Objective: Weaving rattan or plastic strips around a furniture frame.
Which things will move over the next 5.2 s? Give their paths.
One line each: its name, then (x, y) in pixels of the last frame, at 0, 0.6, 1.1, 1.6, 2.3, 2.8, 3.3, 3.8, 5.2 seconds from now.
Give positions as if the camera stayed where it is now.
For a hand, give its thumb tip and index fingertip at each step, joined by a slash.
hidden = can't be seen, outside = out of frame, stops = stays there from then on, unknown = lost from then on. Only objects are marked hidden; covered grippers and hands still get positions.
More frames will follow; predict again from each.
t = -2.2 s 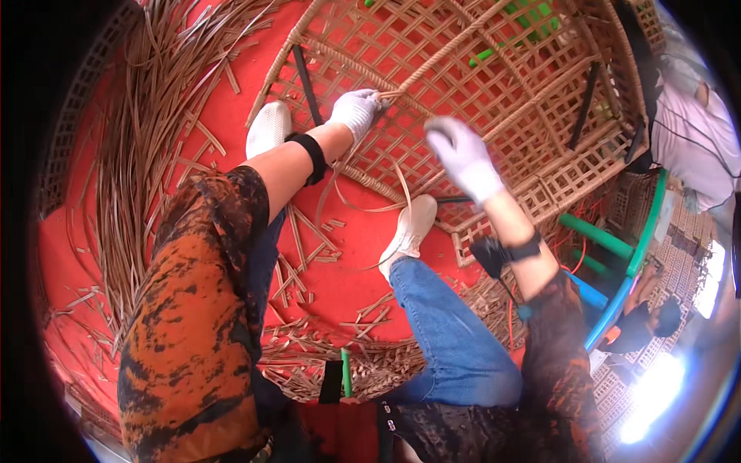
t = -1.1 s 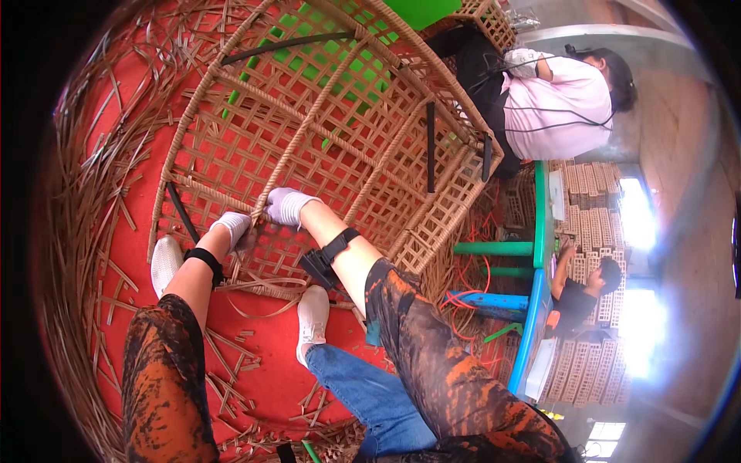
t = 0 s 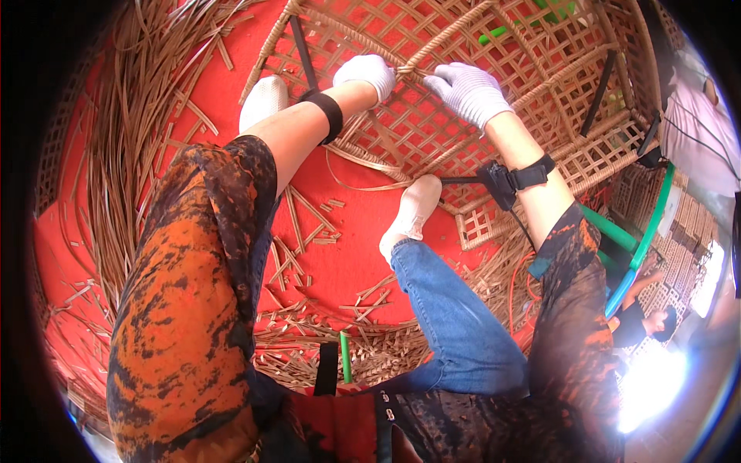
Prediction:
long tan weaving strip: (376, 166) (486, 110) (528, 121) (517, 107) (518, 119) (503, 127) (504, 131) (511, 134) (377, 105)
left hand: (390, 76)/(381, 84) (388, 66)/(381, 67) (408, 76)/(405, 81) (405, 73)/(401, 80) (404, 72)/(403, 78) (403, 76)/(400, 87) (410, 77)/(404, 90) (408, 88)/(400, 88) (390, 87)/(395, 96)
right hand: (428, 79)/(438, 80) (544, 184)/(544, 180) (613, 204)/(619, 202) (459, 95)/(467, 82) (422, 88)/(428, 88) (410, 99)/(418, 95) (407, 89)/(412, 97) (440, 99)/(437, 117) (413, 100)/(415, 109)

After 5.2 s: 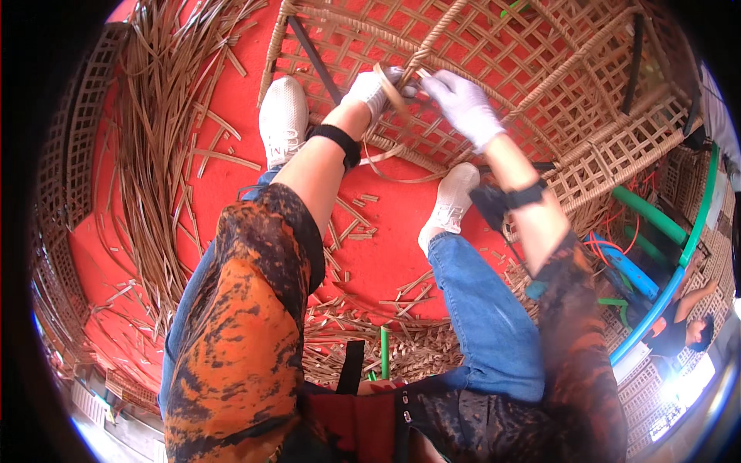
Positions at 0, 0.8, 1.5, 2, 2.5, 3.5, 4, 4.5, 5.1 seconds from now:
long tan weaving strip: (391, 93) (305, 135) (410, 115) (364, 143) (370, 154) (309, 114) (395, 124) (291, 123) (396, 126)
left hand: (405, 73)/(411, 81) (392, 60)/(400, 67) (390, 79)/(396, 82) (392, 68)/(399, 76) (393, 77)/(399, 96) (385, 75)/(399, 88) (401, 104)/(395, 87) (385, 79)/(387, 94) (390, 104)/(385, 95)
right hand: (426, 83)/(432, 93) (349, 255)/(349, 249) (411, 144)/(420, 159) (384, 178)/(385, 181) (400, 89)/(404, 92) (390, 91)/(392, 88) (389, 163)/(403, 166) (411, 86)/(402, 69) (374, 175)/(385, 175)

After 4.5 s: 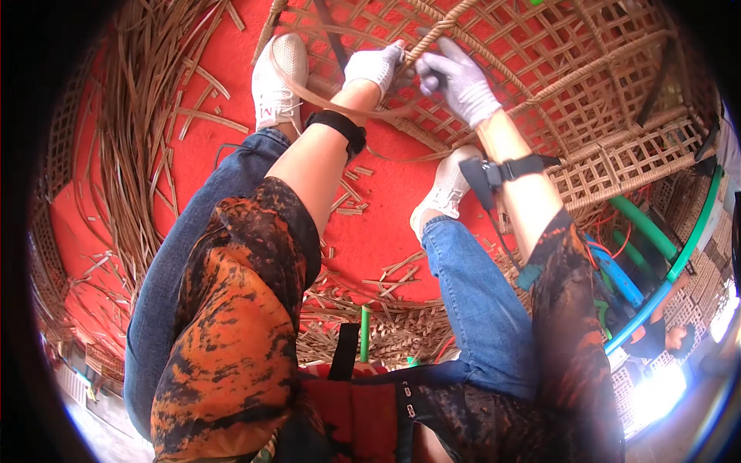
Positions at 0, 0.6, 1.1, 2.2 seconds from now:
long tan weaving strip: (292, 84) (409, 98) (387, 47) (416, 50)
left hand: (401, 49)/(399, 64) (404, 75)/(399, 65) (385, 56)/(390, 63) (389, 57)/(385, 71)
right hand: (430, 59)/(422, 41) (381, 147)/(392, 148) (425, 73)/(420, 70) (409, 90)/(409, 94)

